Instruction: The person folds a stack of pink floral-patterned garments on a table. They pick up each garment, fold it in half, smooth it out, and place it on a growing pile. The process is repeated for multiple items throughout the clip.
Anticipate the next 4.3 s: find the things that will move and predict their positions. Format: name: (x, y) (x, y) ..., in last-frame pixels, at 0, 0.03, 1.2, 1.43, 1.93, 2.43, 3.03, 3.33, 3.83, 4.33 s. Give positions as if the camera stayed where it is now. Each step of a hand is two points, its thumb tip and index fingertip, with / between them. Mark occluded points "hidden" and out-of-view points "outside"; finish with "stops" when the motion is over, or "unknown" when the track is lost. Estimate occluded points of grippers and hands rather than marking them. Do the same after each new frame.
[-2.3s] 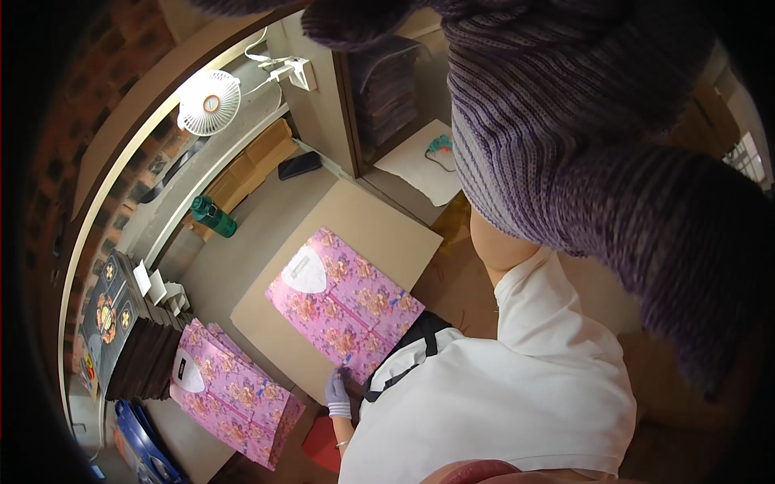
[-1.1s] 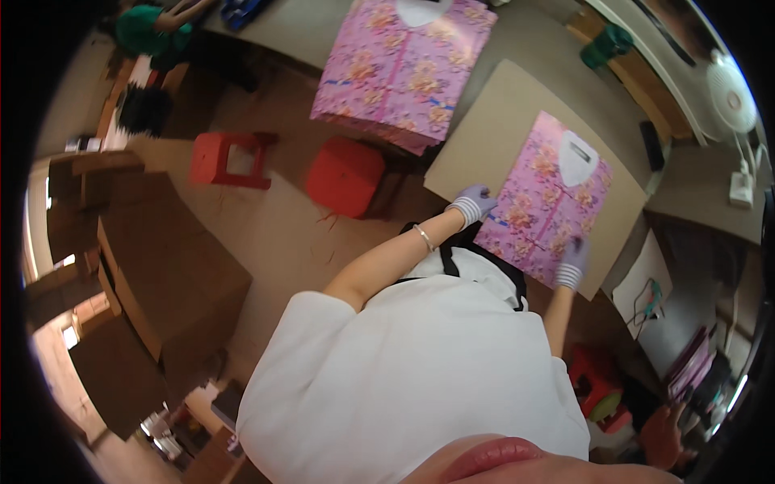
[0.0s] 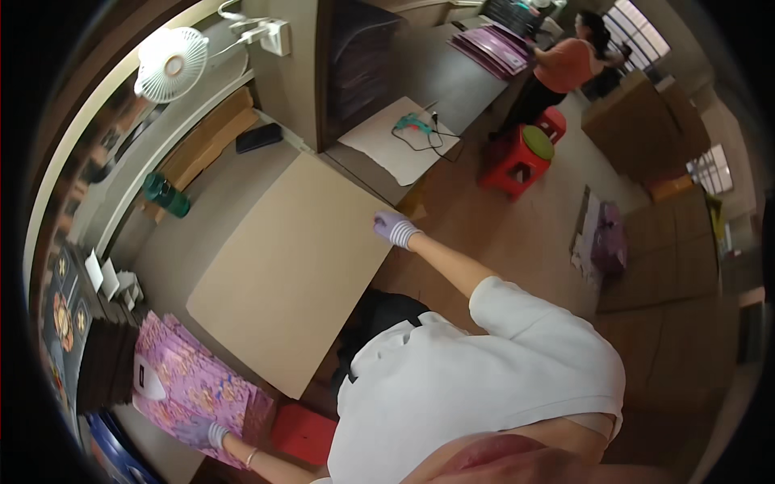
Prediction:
pink floral paper garment: (291, 272) (291, 272) (292, 256) (292, 266) (293, 259) (249, 266) (225, 233) (246, 247) (248, 255) (241, 280)
left hand: (184, 413)/(172, 419) (182, 397)/(168, 400) (299, 342)/(282, 324) (301, 339)/(284, 323) (246, 332)/(231, 333) (270, 313)/(244, 305) (233, 314)/(226, 304) (288, 275)/(264, 265) (284, 277)/(257, 275) (224, 357)/(219, 341)
right hand: (372, 227)/(373, 222) (381, 221)/(383, 216) (357, 211)/(361, 204) (349, 224)/(353, 221) (443, 157)/(437, 156) (332, 225)/(320, 204) (329, 205)/(326, 185) (301, 247)/(291, 222) (297, 247)/(287, 229) (379, 186)/(375, 183)

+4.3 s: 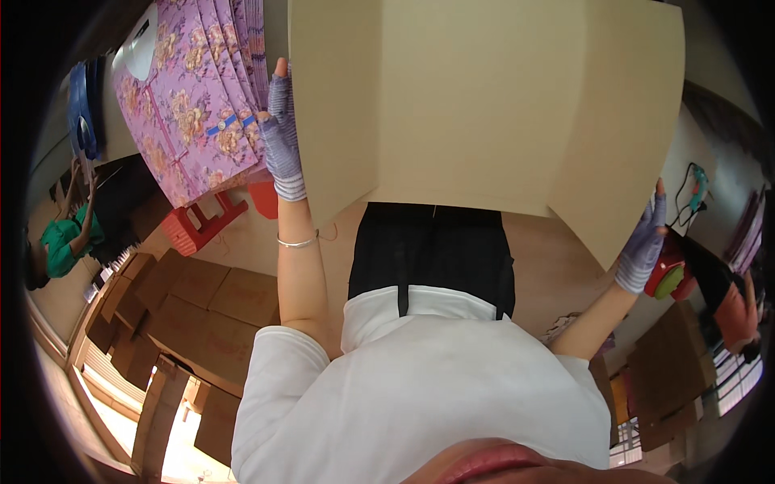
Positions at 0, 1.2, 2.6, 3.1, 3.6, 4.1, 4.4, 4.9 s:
pink floral paper garment: (475, 97) (483, 97) (485, 107) (490, 103) (489, 101) (494, 63) (479, 62) (480, 85)
left hand: (260, 106)/(285, 60) (457, 87)/(454, 51) (446, 85)/(439, 49) (464, 155)/(469, 106) (453, 169)/(456, 130) (452, 181)/(467, 134) (432, 74)/(450, 31) outside
right hand: (665, 216)/(654, 176) (475, 154)/(497, 123) (480, 127)/(485, 123) (478, 126)/(486, 122) (478, 130)/(485, 123) (476, 168)/(501, 162) (468, 171)/(490, 164) (470, 148)/(482, 155)

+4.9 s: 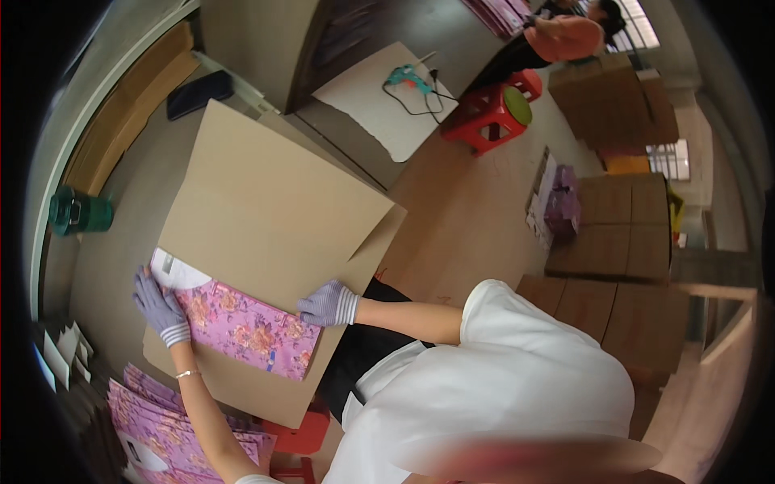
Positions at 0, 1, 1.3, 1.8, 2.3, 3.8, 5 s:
pink floral paper garment: (260, 290) (245, 290) (244, 290) (234, 271) (246, 265) (256, 278) (265, 287)
left hand: (165, 284)/(145, 266) (143, 278)/(126, 259) (170, 285)/(147, 268) (329, 354)/(315, 340) (238, 299)/(216, 282) (255, 307)/(230, 292) (250, 299)/(230, 282)
right hand: (303, 315)/(312, 308) (308, 325)/(314, 314) (309, 319)/(318, 308) (301, 300)/(306, 297) (338, 288)/(341, 283) (248, 266)/(234, 241) (251, 265)/(239, 239)

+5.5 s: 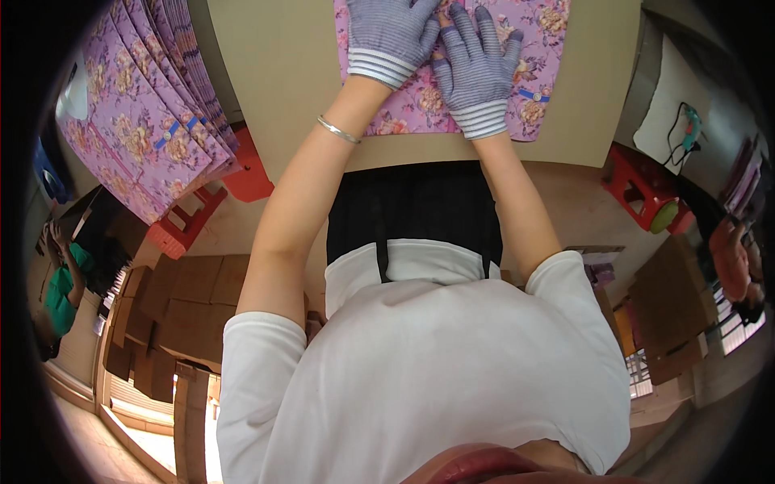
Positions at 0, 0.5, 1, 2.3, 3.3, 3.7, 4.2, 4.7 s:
pink floral paper garment: (460, 34) (447, 19) (456, 13) (451, 50) (448, 54) (434, 44) (145, 80) (123, 126)
left hand: (432, 22)/outside (427, 25)/(439, 1) (423, 39)/(442, 10) (424, 28)/outside (351, 200)/(363, 190) (319, 139)/(293, 112) (133, 180)/(122, 175) (396, 126)/(362, 96)
right hand: (436, 57)/(451, 26) (470, 102)/(456, 70) outside (506, 23)/outside (503, 200)/(496, 192) (491, 159)/(495, 137) (381, 113)/(373, 96) (594, 67)/(614, 66)

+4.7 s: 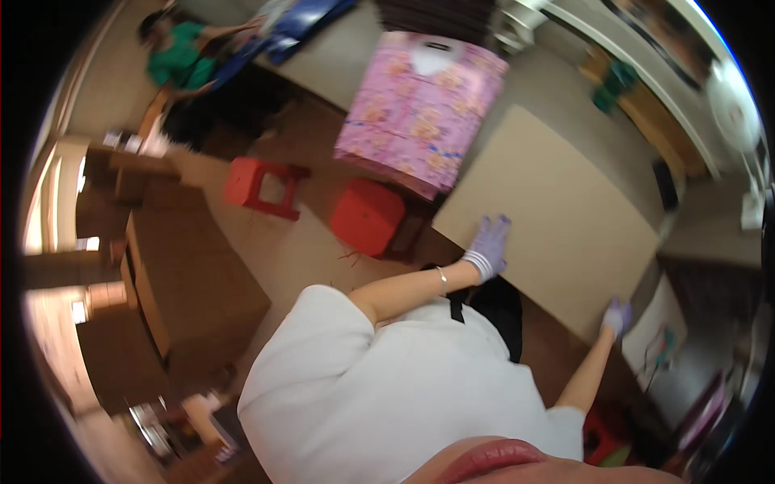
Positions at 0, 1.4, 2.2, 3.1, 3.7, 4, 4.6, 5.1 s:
pink floral paper garment: (551, 224) (608, 226) (560, 236) (558, 243) (560, 231) (565, 229) (575, 234) (569, 242)
left hand: (503, 261)/(500, 234) (490, 174)/(483, 157) (470, 209)/(479, 184) (516, 200)/(519, 179) (494, 185)/(494, 171) (512, 155)/(515, 140) (557, 220)/(561, 192) (549, 236)/(563, 209)
right hand: (614, 298)/(627, 302) (653, 394)/(664, 384) (622, 333)/(637, 317) (612, 279)/(616, 268) (616, 299)/(625, 288) (637, 294)/(654, 284) (571, 259)/(572, 250) (557, 258)/(564, 255)

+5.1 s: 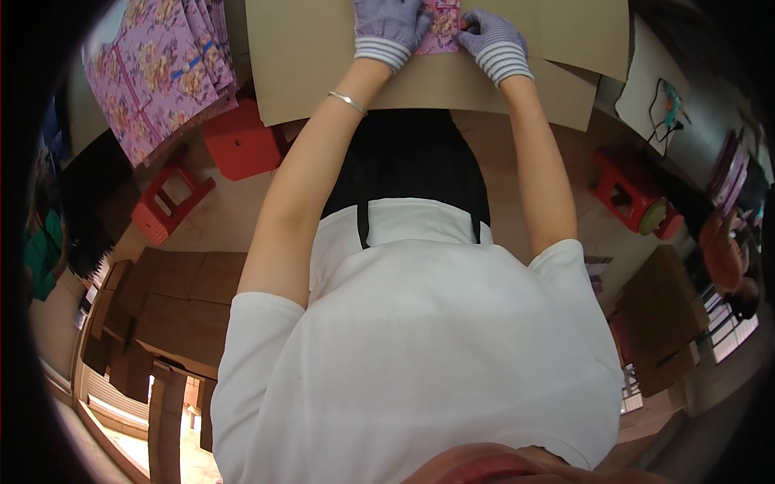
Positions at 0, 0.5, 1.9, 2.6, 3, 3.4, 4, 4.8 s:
pink floral paper garment: (460, 10) outside outside outside outside outside outside outside
right hand: (458, 37)/(467, 27) (459, 37)/(465, 27) (471, 62)/(494, 44) (456, 76)/(477, 63) (458, 78)/(482, 67) (446, 82)/(469, 70) (660, 10)/(618, 3) outside

